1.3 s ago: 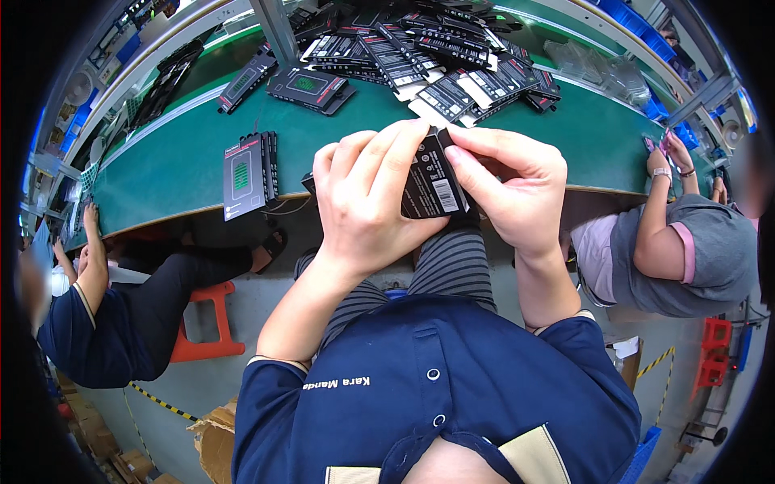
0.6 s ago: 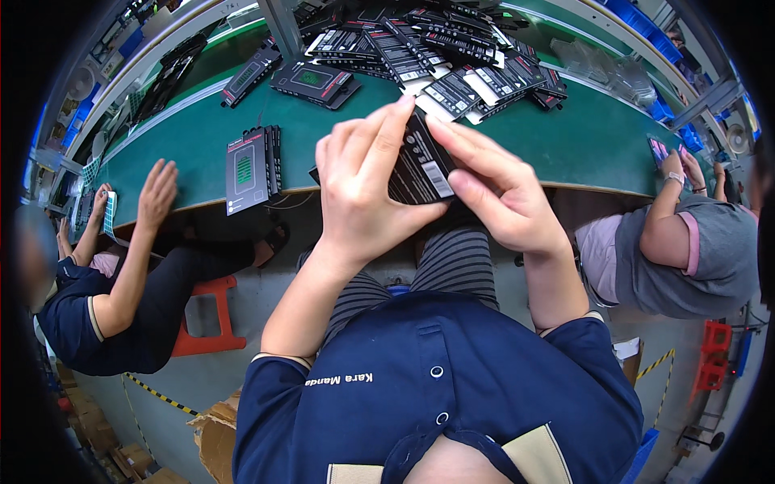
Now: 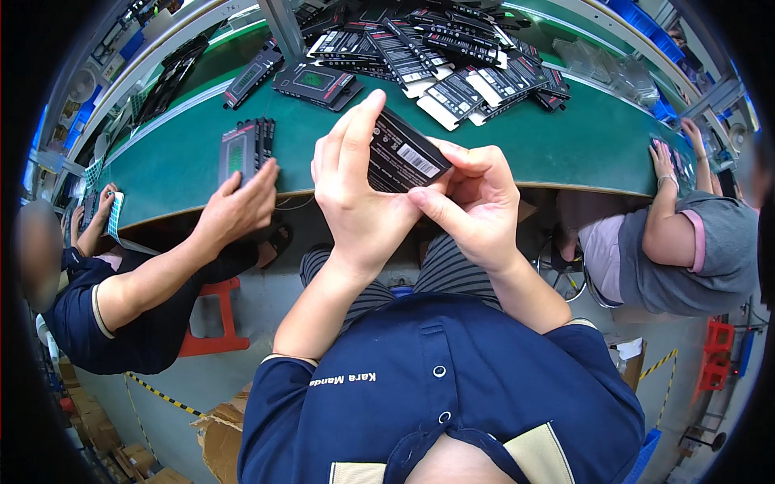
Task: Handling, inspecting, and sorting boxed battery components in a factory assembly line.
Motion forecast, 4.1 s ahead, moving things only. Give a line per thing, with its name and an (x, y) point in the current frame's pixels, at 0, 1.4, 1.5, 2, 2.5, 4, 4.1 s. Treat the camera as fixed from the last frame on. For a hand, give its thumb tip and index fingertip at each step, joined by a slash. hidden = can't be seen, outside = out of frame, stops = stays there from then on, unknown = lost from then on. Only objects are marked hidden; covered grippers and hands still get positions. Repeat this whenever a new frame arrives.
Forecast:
black battery box: (394, 157) (383, 169) (387, 165) (386, 139) (355, 173) (141, 184) (141, 184)
left hand: (441, 171)/(381, 95) (408, 169)/(345, 97) (411, 167)/(347, 95) (315, 166)/(299, 126) (371, 208)/(335, 144) outside outside/(644, 466)
right hand: (417, 203)/(439, 154) (423, 194)/(429, 147) (424, 192)/(430, 144) (447, 123)/(450, 87) (431, 130)/(419, 111) (470, 158)/(472, 153) (472, 157)/(474, 151)

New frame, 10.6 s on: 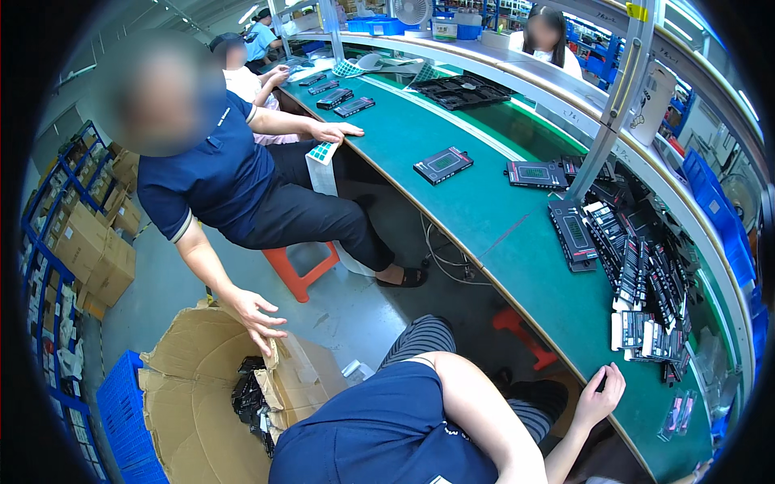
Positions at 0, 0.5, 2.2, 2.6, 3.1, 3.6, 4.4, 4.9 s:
black battery box: (627, 330) (627, 330) (627, 330) (627, 330) (627, 330) (599, 358) (586, 357) (571, 338)
clear blister tray with pink battery: (672, 415) (672, 415) (672, 415) (672, 415) (672, 415) (672, 415) (605, 389) (595, 374)
right hand: (604, 372)/(607, 369) (603, 372)/(606, 368) (607, 369)/(610, 367) (601, 369)/(604, 367) (594, 366)/(604, 364) (592, 383)/(603, 365) (588, 406)/(599, 394) (586, 403)/(592, 376)

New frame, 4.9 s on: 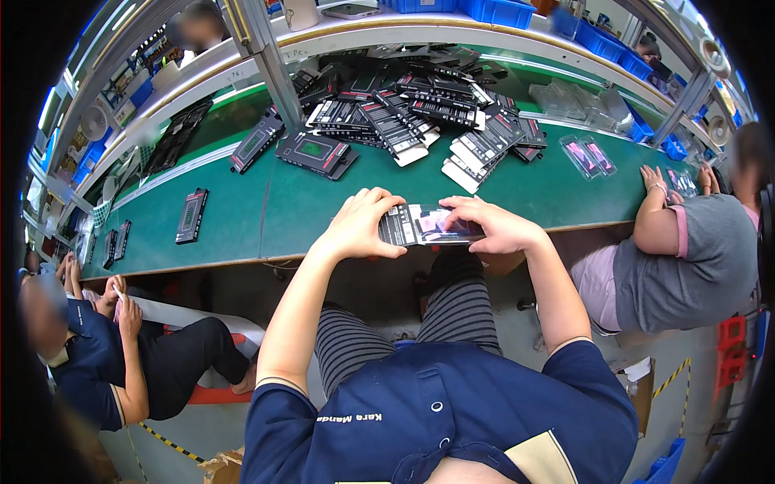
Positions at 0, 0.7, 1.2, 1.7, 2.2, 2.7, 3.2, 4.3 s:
black battery box: (390, 226) (393, 225) (392, 200) (375, 221) (271, 223) stops
black battery box: (482, 145) (482, 145) (482, 145) (482, 145) (479, 155) (465, 180) (469, 188) (382, 235)
black battery box: (472, 166) (472, 166) (472, 166) (472, 166) (464, 180) (465, 168) stops
clear blister tray with pink battery: (580, 157) (580, 157) (580, 157) (580, 157) (580, 157) (580, 157) (542, 176) (419, 238)
left hand: (398, 251)/(401, 202) (410, 248)/(405, 195) (375, 162)/(364, 161) (351, 185)/(339, 180) (337, 218)/(318, 189) (429, 225)/(480, 205) (510, 216)/(506, 157) (406, 260)/(408, 213)
right hand: (474, 248)/(449, 228) (427, 247)/(405, 209) (410, 174)/(401, 166) (390, 224)/(402, 217) (450, 208)/(468, 173) (515, 197)/(505, 188) (538, 189)/(550, 182) (427, 258)/(417, 236)

